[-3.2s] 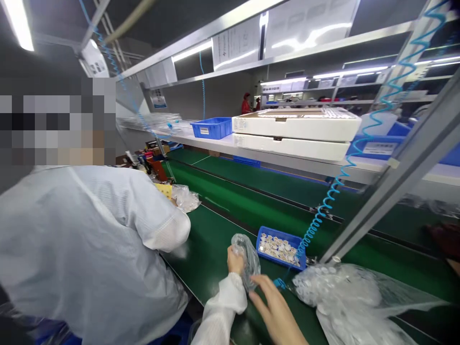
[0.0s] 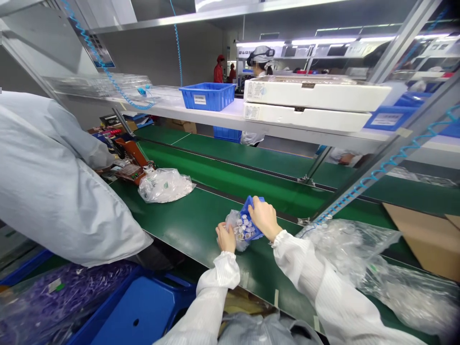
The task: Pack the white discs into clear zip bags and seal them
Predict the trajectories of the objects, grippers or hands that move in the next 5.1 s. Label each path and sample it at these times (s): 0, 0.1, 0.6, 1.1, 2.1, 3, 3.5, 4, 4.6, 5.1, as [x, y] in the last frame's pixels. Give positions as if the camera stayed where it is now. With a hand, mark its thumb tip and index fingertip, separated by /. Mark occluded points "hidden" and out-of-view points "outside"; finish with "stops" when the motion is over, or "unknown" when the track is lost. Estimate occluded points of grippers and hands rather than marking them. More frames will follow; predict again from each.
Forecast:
small blue plastic tray: [252, 219] [248, 220] [246, 217] [272, 221] [272, 213] stops
clear zip bag for white discs: [236, 231] [235, 231] [234, 234] [230, 238] [254, 257] [299, 286] [406, 339] outside outside [454, 319]
bunch of small white discs: [244, 228] [242, 230] [237, 242] [228, 245] [254, 264] [332, 297] [412, 330] outside outside outside
left hand: [229, 224]/[226, 224] [228, 224]/[225, 223] [227, 225]/[223, 224] [223, 228]/[224, 230] [235, 260]/[234, 252] [296, 278]/[277, 269] unknown
right hand: [251, 205]/[253, 204] [250, 205]/[252, 205] [248, 205]/[251, 204] [285, 230]/[281, 232] [272, 235]/[275, 235] [331, 287]/[343, 297] outside outside outside outside

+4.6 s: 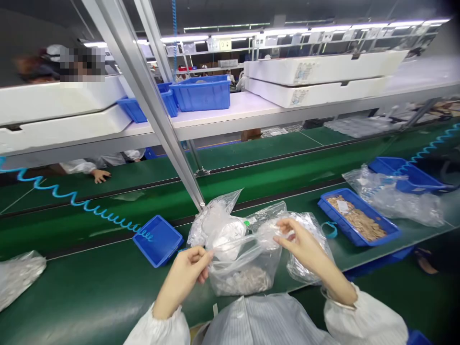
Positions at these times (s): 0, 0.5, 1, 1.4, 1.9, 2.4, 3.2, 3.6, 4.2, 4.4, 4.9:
clear zip bag for white discs: [244, 265] [244, 265] [248, 265] [249, 276] [246, 252] [252, 273] [244, 261] [248, 263] [238, 265] [239, 266] [242, 265]
bunch of small white discs: [246, 281] [252, 279] [249, 282] [253, 271] [259, 255] [250, 292] [250, 276] [255, 272] [244, 279] [243, 277] [250, 279]
left hand: [217, 252]/[209, 266] [243, 262]/[243, 255] [239, 264]/[240, 243] [242, 287]/[238, 289] [210, 252]/[201, 258] [212, 250]/[201, 260] [218, 253]/[225, 248] [254, 243]/[254, 250] [248, 251]/[259, 244] [256, 261]/[254, 265] [240, 234]/[243, 242]
right hand: [274, 239]/[276, 233] [241, 254]/[245, 253] [261, 247]/[259, 237] [262, 303]/[266, 292] [294, 261]/[300, 261] [300, 256]/[307, 255] [265, 253]/[261, 233] [253, 247]/[246, 221] [252, 259]/[250, 250] [256, 262]/[255, 254] [258, 256]/[257, 240]

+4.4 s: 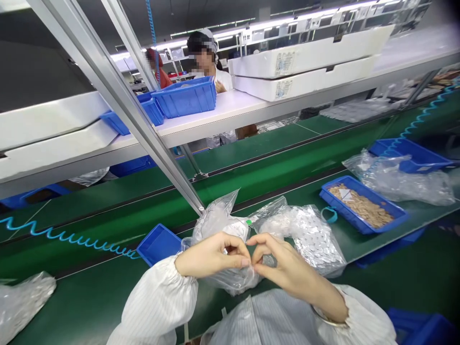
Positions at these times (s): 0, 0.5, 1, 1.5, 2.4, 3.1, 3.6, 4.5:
clear zip bag for white discs: [236, 271] [239, 269] [246, 260] [253, 254] [235, 263] [244, 272] [253, 260] [264, 262]
bunch of small white discs: [241, 282] [248, 283] [255, 277] [256, 270] [238, 277] [239, 285] [246, 285] [241, 282]
left hand: [252, 265]/[251, 269] [233, 238]/[237, 246] [219, 255]/[212, 217] [217, 237]/[218, 244] [224, 237]/[232, 243] [243, 249]/[251, 229] [240, 241]/[239, 243] [254, 252]/[254, 252]
right hand: [254, 265]/[252, 256] [257, 258]/[255, 241] [279, 233]/[280, 234] [295, 225]/[293, 229] [242, 253]/[241, 255] [247, 249]/[246, 259] [269, 236]/[271, 239] [259, 268]/[252, 258]

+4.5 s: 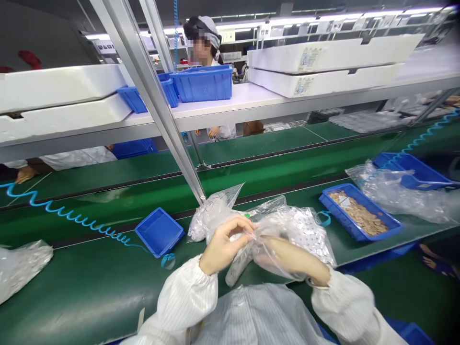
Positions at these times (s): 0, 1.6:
right hand: [256, 257]/[249, 248] [255, 218]/[255, 222]

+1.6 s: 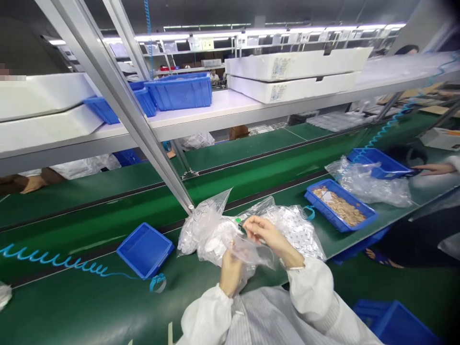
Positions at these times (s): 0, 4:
clear zip bag for white discs: [248, 257] [183, 305]
clear bag with green sticker: [260, 213] [144, 279]
sheets of white round pads: [300, 235] [280, 233]
right hand: [246, 224]/[246, 228] [291, 237]/[284, 229]

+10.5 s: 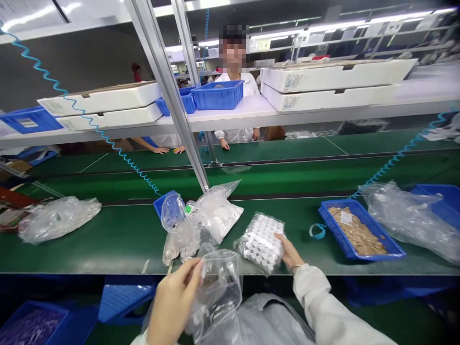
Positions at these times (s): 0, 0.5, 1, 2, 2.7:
sheets of white round pads: [262, 241] hidden hidden [295, 246] [282, 223]
crumpled clear plastic bag: [216, 295] [277, 225] [265, 223] [268, 210] [267, 208]
left hand: [202, 265]/[203, 265] [282, 213]/[283, 213] [273, 225]/[273, 229] [287, 223]/[286, 220] [295, 213]/[295, 217]

